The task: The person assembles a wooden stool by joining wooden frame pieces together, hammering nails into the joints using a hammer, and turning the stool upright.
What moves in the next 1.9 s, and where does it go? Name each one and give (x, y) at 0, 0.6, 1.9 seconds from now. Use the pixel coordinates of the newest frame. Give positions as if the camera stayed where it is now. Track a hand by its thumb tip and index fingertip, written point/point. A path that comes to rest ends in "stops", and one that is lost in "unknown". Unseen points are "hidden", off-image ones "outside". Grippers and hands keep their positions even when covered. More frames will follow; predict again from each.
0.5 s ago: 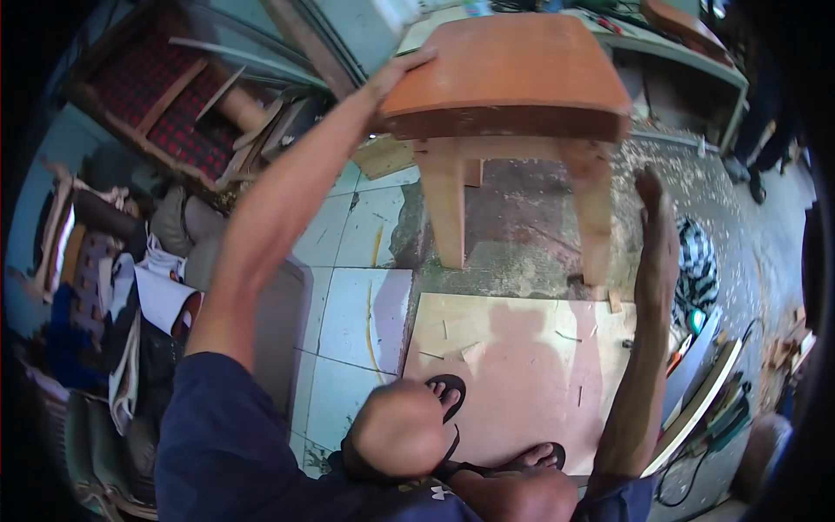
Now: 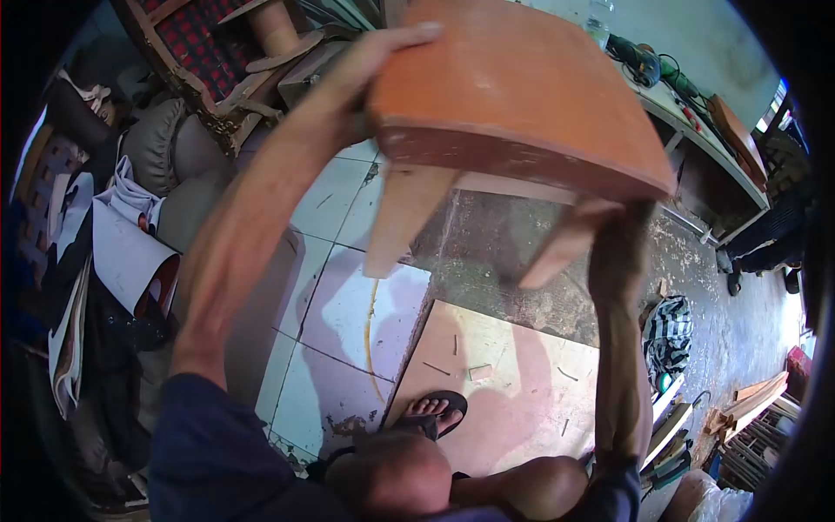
wooden stool with reddish-brown seat: (511, 130) (341, 106) (363, 100)
left hand: (440, 32)/(457, 51) (287, 78)/(280, 81) (376, 21)/(361, 29)
right hand: (646, 198)/(629, 164) (456, 40)/(431, 44) (459, 325)/(452, 329)

